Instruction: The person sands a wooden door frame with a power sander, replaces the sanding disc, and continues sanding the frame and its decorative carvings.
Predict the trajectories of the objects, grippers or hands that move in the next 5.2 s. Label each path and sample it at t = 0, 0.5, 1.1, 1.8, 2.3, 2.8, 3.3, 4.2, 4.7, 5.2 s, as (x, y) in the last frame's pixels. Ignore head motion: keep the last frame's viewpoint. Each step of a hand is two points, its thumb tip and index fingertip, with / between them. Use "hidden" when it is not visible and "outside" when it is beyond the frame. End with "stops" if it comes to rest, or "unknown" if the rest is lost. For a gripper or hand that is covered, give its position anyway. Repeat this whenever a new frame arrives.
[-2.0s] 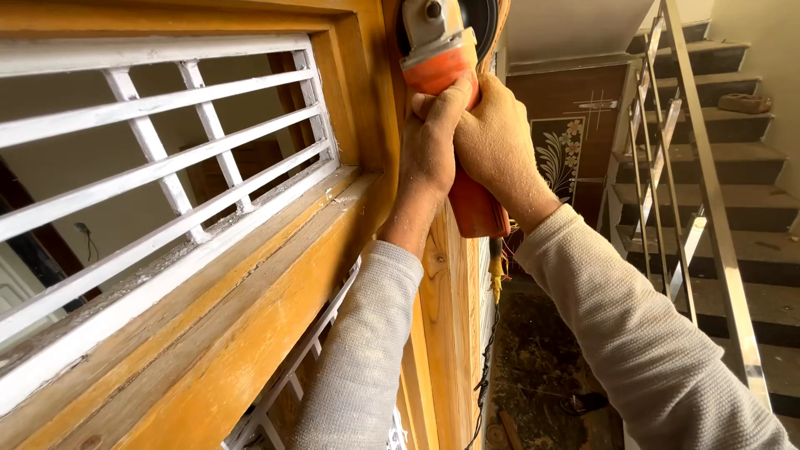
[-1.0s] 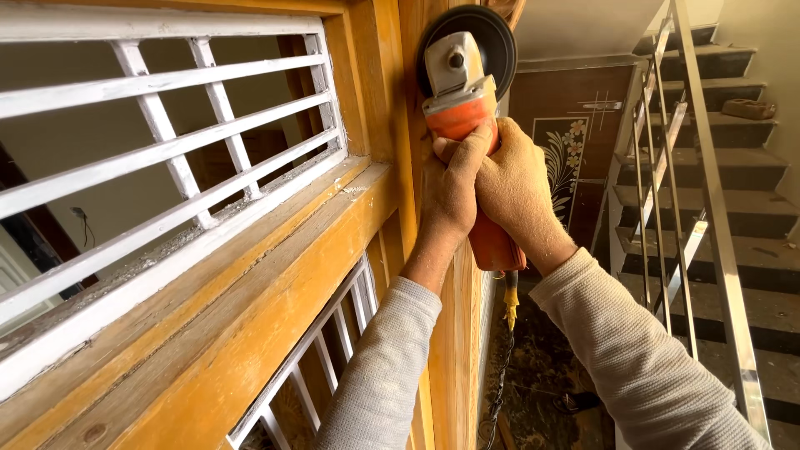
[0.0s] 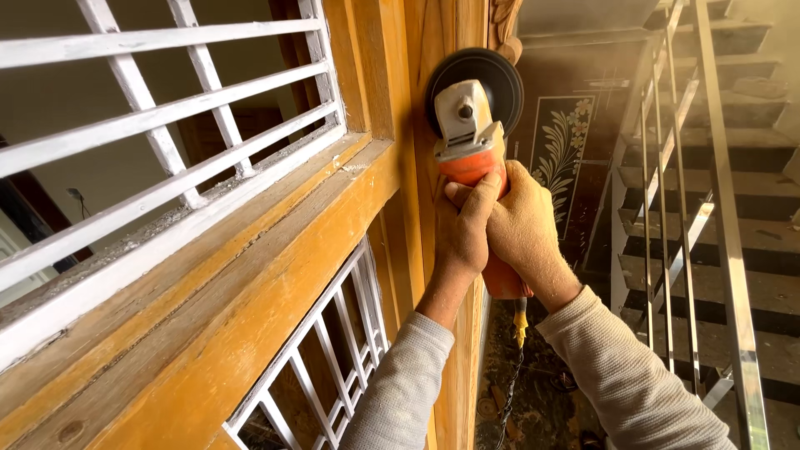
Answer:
orange angle grinder with sanding disc: (471, 165) (466, 223) (448, 329) (486, 440) (454, 379) (437, 308) (445, 234) (442, 101) (445, 93) (452, 122)
left hand: (493, 176)/(494, 163) (489, 233)/(499, 225) (467, 343)/(472, 322) outside/(500, 427) (470, 389)/(471, 365) (455, 320)/(464, 302) (461, 243)/(470, 229) (464, 113)/(474, 102) (464, 108)/(475, 103) (475, 135)/(488, 123)
right hand: (451, 186)/(484, 188) (448, 241)/(479, 231) (435, 346)/(470, 327) outside/(500, 418) (447, 392)/(472, 362) (427, 324)/(462, 302) (432, 251)/(466, 241) (433, 127)/(464, 133) (445, 116)/(465, 132) (439, 148)/(468, 145)

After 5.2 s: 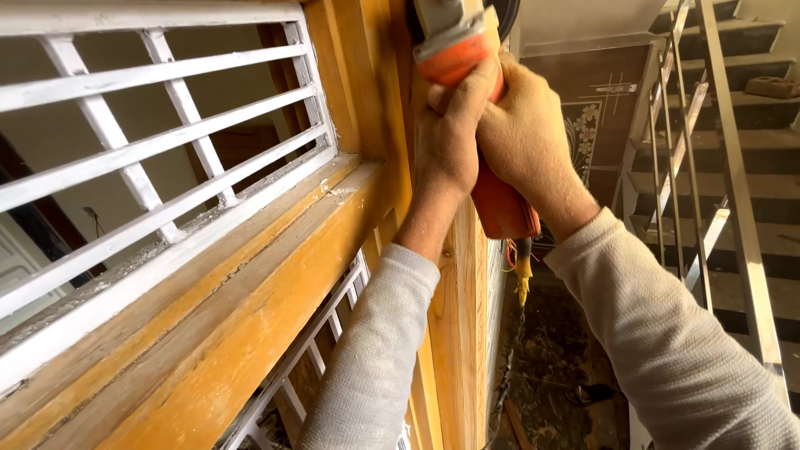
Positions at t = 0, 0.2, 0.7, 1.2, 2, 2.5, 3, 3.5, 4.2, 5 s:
orange angle grinder with sanding disc: (455, 60) (465, 82) (464, 137) (451, 209) (446, 311) (450, 432) outside outside (416, 436) (389, 325)
left hand: (482, 70)/(494, 64) (489, 91)/(502, 88) (487, 145)/(500, 140) (472, 220)/(472, 203) (470, 319)/(469, 296) (471, 442)/(470, 406) outside outside (428, 438)/(427, 416) (395, 327)/(401, 308)
right hand: (442, 88)/(473, 90) (457, 108)/(489, 125) (445, 163)/(488, 172) (432, 232)/(470, 229) (433, 328)/(465, 305) (436, 447)/(464, 407) outside outside outside/(437, 422) (412, 353)/(415, 319)

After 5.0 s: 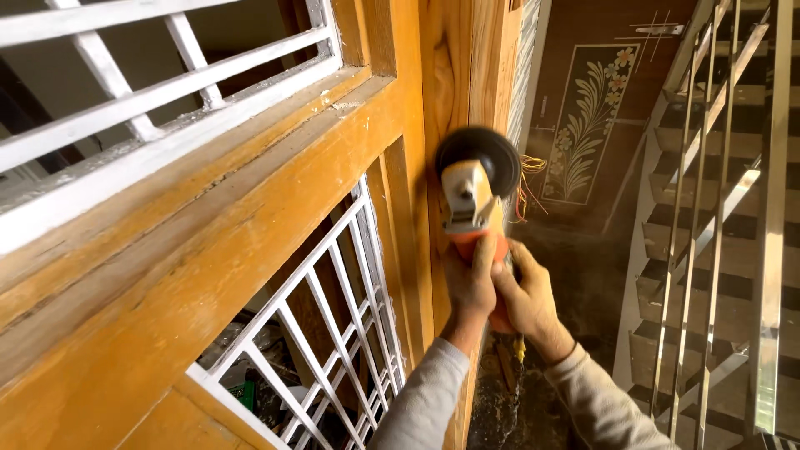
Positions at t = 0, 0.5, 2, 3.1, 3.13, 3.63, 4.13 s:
orange angle grinder with sanding disc: (475, 239) (482, 121) outside (475, 106) (475, 110) (468, 204) (449, 293)
left hand: (488, 236)/(488, 226) (498, 119)/(503, 123) outside (494, 102)/(494, 115) (493, 108)/(495, 119) (483, 201)/(483, 195) (461, 296)/(466, 283)
right hand: (494, 264)/(495, 240) (506, 158)/(497, 151) (512, 5)/(495, 28) (497, 143)/(489, 146) (498, 148)/(490, 149) (487, 234)/(485, 220) (469, 317)/(472, 294)

